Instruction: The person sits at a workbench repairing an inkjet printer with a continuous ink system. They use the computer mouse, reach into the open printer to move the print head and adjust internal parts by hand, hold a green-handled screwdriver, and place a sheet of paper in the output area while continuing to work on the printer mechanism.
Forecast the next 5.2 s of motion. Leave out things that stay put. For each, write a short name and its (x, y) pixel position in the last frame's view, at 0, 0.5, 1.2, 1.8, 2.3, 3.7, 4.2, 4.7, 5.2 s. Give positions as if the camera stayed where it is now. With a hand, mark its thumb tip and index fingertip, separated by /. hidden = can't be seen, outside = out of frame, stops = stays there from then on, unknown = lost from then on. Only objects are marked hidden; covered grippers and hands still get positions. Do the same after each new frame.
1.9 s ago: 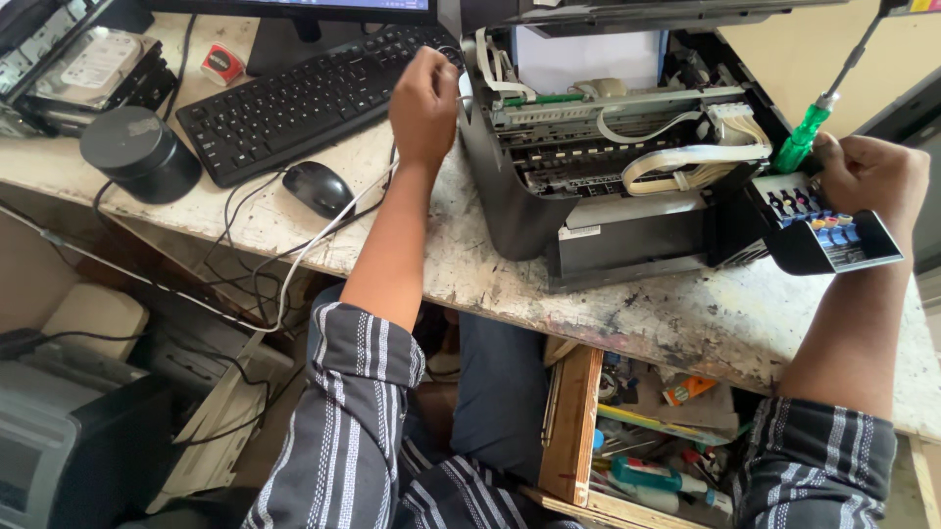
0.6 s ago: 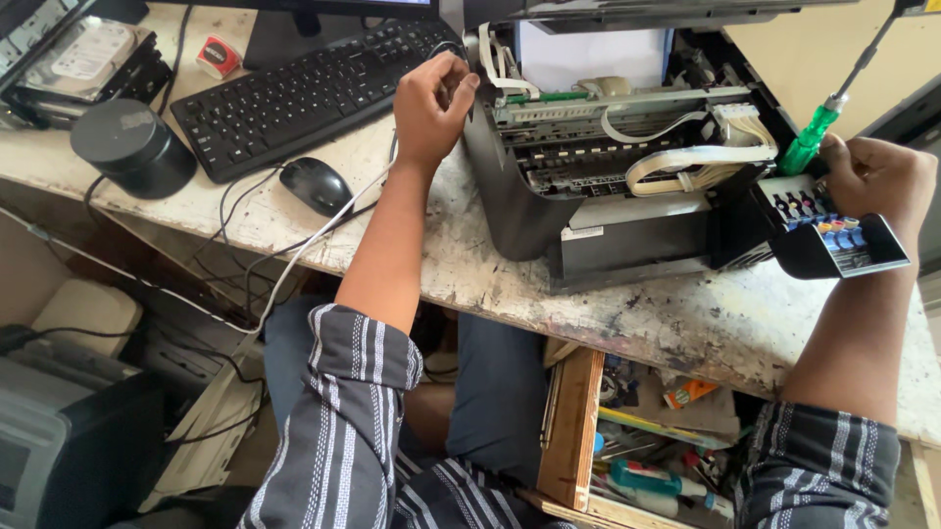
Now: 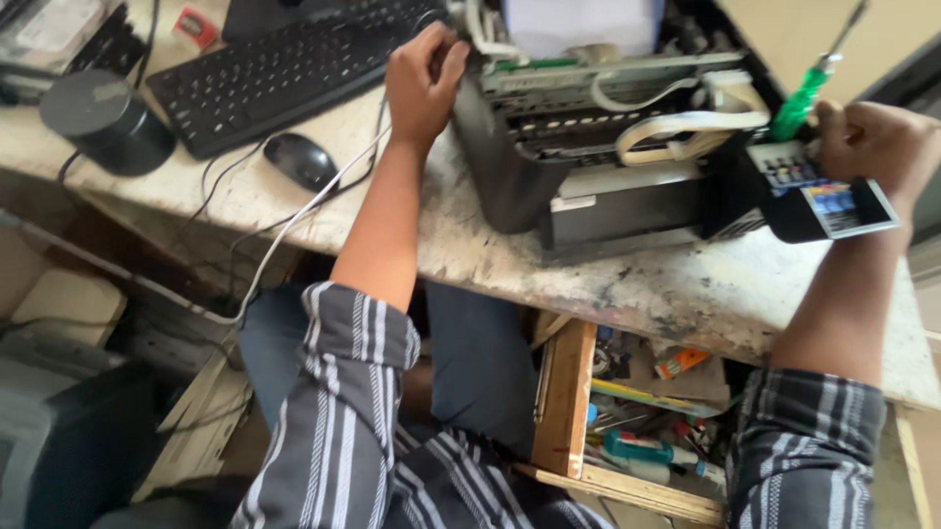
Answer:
white cable: (282, 231) (301, 211) (297, 215) (297, 215) (296, 214) (286, 225) stops
left hand: (463, 45)/(452, 57) (461, 44)/(449, 57) (460, 50)/(446, 70) (464, 52)/(441, 82) stops
right hand: (831, 121)/(842, 142) (833, 113)/(840, 141) (854, 94)/(830, 123) (875, 99)/(808, 130) (851, 85)/(795, 124) (829, 85)/(788, 107) stops

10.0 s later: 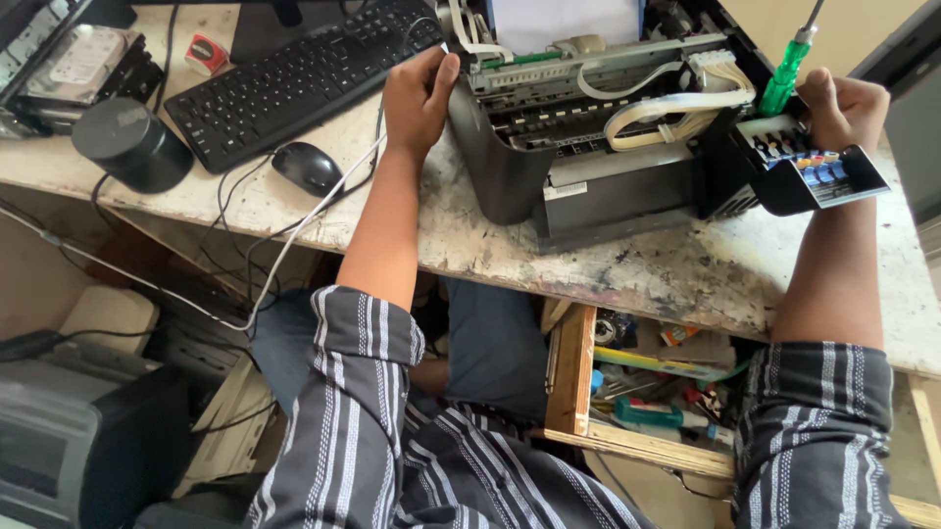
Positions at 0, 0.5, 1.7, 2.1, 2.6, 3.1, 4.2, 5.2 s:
right hand: (817, 66)/(791, 95) (811, 63)/(802, 113) (803, 59)/(799, 111) (804, 60)/(798, 105) (805, 60)/(795, 106) (804, 68)/(792, 103) (801, 69)/(791, 102) (800, 69)/(788, 94)

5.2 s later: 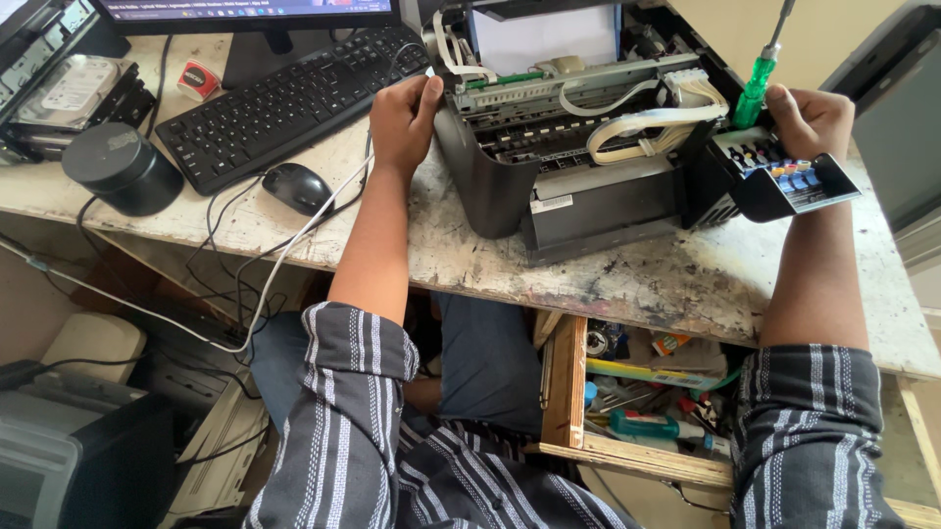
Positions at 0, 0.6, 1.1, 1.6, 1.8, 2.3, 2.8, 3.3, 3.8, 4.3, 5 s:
left hand: (441, 71)/(423, 105) (441, 71)/(425, 105) (440, 71)/(425, 106) (440, 71)/(427, 104) (440, 71)/(427, 104) (440, 67)/(425, 103) (442, 69)/(425, 104) (441, 68)/(426, 103) (435, 65)/(424, 95) (403, 70)/(413, 78) (398, 57)/(400, 38)

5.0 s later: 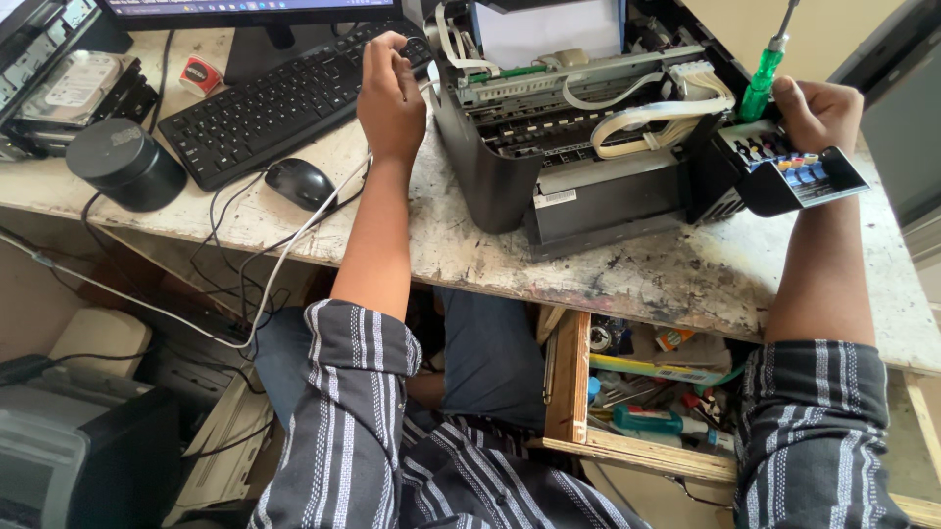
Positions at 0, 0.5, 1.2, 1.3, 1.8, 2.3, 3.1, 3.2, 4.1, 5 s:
left hand: (402, 52)/(404, 33) (449, 285)/(441, 289) (409, 395)/(409, 390) (411, 386)/(413, 384) (429, 387)/(423, 379) (413, 419)/(421, 407) (408, 443)/(428, 423) (416, 435)/(434, 413) (430, 382)/(435, 373) (465, 98)/(456, 92)
right hand: (781, 73)/(773, 108) (781, 76)/(774, 114) (784, 78)/(776, 117) (783, 75)/(775, 114) (781, 78)/(778, 118) (783, 78)/(778, 119) (783, 73)/(776, 116) (786, 79)/(781, 122) (782, 81)/(781, 121) (810, 71)/(783, 108)

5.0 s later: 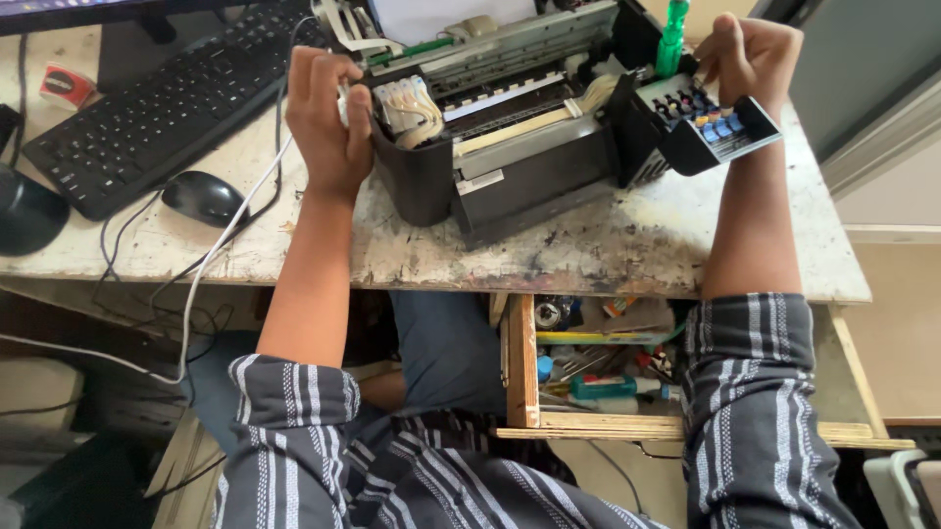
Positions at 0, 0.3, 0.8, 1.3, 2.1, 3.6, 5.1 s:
left hand: (362, 85)/(355, 78) (356, 83)/(350, 81) (357, 85)/(354, 83) (358, 85)/(352, 84) (350, 70)/(347, 81) (354, 71)/(339, 89) (353, 71)/(338, 87)
right hand: (723, 14)/(702, 56) (717, 15)/(698, 52) (712, 16)/(696, 51) (708, 16)/(693, 52) (693, 37)/(694, 59) stops

